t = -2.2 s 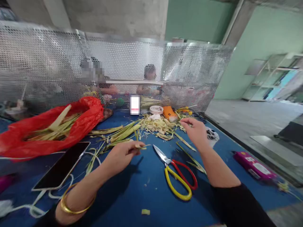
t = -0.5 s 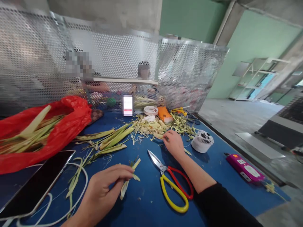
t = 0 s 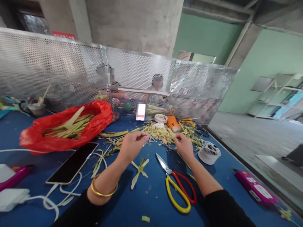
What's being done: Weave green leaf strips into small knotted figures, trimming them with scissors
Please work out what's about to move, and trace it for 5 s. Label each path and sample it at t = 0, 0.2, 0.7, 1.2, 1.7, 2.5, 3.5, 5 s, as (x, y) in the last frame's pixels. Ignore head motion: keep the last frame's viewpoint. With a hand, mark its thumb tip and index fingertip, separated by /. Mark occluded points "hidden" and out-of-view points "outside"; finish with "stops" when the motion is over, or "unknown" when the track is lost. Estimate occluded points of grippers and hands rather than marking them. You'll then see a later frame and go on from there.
pale green leaf strip: (177, 137) (173, 128) (151, 146) (150, 141) (148, 142) (151, 147) (142, 137) (151, 140)
left hand: (119, 138)/(120, 139) (119, 141)/(120, 143) (125, 147)/(124, 143) (122, 145)/(124, 139) (125, 146)/(125, 151) (128, 149)/(126, 154) (118, 139)/(118, 141) (129, 146)/(126, 150)
right hand: (146, 138)/(147, 139) (146, 134)/(145, 134) (126, 148)/(126, 151) (133, 146)/(131, 148) (140, 139)/(140, 134) (128, 147)/(130, 151) (148, 137)/(147, 138) (131, 151)/(130, 153)

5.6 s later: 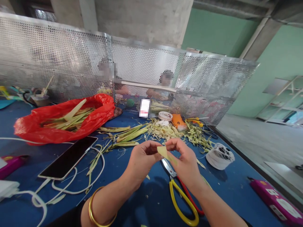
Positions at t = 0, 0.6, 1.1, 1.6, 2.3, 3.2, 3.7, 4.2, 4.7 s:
pale green leaf strip: (163, 151) (161, 152) (166, 148) (155, 146) (163, 145) (166, 148) (167, 147) (168, 146) (164, 144)
left hand: (141, 155)/(134, 148) (137, 151)/(133, 146) (137, 150)/(133, 152) (133, 149)/(130, 148) (134, 150)/(129, 149) (139, 155)/(135, 151) (133, 153)/(131, 151) (133, 152)/(132, 152) (134, 149)/(132, 152)
right hand: (136, 152)/(138, 147) (136, 149)/(138, 145) (135, 149)/(138, 146) (134, 150)/(137, 144) (134, 149)/(134, 152) (134, 149)/(138, 147) (137, 148)/(142, 148) stops

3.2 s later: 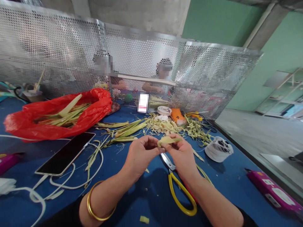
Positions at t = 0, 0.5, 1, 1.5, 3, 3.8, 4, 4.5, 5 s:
pale green leaf strip: (165, 141) (166, 141) (167, 140) (163, 138) (165, 139) (160, 136) (164, 138) (167, 139) (166, 140)
left hand: (138, 149)/(133, 146) (132, 148)/(130, 146) (131, 146)/(130, 146) (132, 144)/(130, 146) (130, 142)/(129, 145) (130, 142)/(131, 147) (130, 143)/(131, 146) (134, 147)/(133, 147) (131, 143)/(131, 149)
right hand: (132, 143)/(136, 141) (135, 143)/(140, 142) (134, 142)/(139, 142) (134, 142)/(139, 143) (131, 144)/(129, 144) (133, 143)/(132, 145) (133, 143)/(133, 146) (134, 142)/(135, 142) (134, 142)/(138, 141)

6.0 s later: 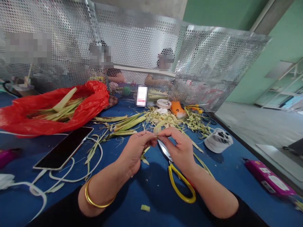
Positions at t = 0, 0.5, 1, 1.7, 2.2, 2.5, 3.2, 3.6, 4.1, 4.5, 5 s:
pale green leaf strip: (158, 129) (162, 129) (163, 136) (162, 137) (160, 130) (160, 131) (165, 133) (165, 132) (159, 131) (157, 132) (162, 137)
right hand: (132, 137)/(130, 138) (133, 135)/(131, 137) (134, 137)/(137, 131) (133, 135)/(139, 134) (130, 138)/(130, 138) (132, 136)/(131, 139) (133, 136)/(132, 135) (133, 136)/(131, 136) (131, 137)/(130, 136) (132, 137)/(131, 140) (132, 136)/(134, 137)

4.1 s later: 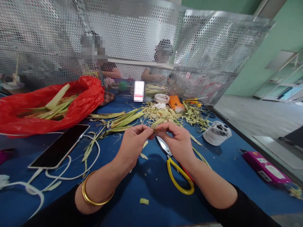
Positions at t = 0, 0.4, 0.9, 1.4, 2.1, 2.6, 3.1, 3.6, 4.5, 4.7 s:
pale green leaf strip: (157, 124) (155, 126) (159, 131) (157, 125) (159, 125) (162, 130) (159, 127) (156, 126) (161, 129) (160, 129)
left hand: (124, 130)/(124, 137) (126, 130)/(125, 136) (124, 131)/(127, 133) (126, 130)/(127, 136) (126, 131)/(127, 133) (127, 133)/(131, 134) (127, 133)/(129, 136) (126, 131)/(126, 135) (126, 133)/(129, 134) (126, 134)/(129, 135)
right hand: (128, 132)/(127, 131) (128, 132)/(127, 135) (129, 131)/(131, 132) (130, 130)/(133, 131) (130, 131)/(129, 134) (129, 130)/(132, 133) (129, 129)/(132, 133) (129, 131)/(128, 133) (131, 129)/(134, 131) (130, 131)/(134, 131)

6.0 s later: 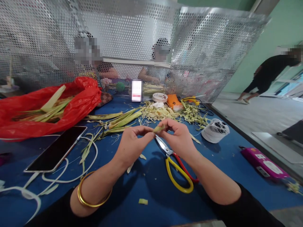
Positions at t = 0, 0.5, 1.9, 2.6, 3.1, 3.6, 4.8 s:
left hand: (127, 133)/(130, 134) (125, 130)/(127, 132) (128, 135)/(131, 133) (124, 131)/(128, 134) (123, 129)/(125, 134) (122, 130)/(124, 131) (124, 130)/(123, 131)
right hand: (127, 130)/(129, 131) (130, 128)/(131, 125) (127, 130)/(129, 132) (127, 129)/(127, 132) (126, 131)/(127, 135) (126, 131)/(128, 132) (127, 130)/(125, 133)

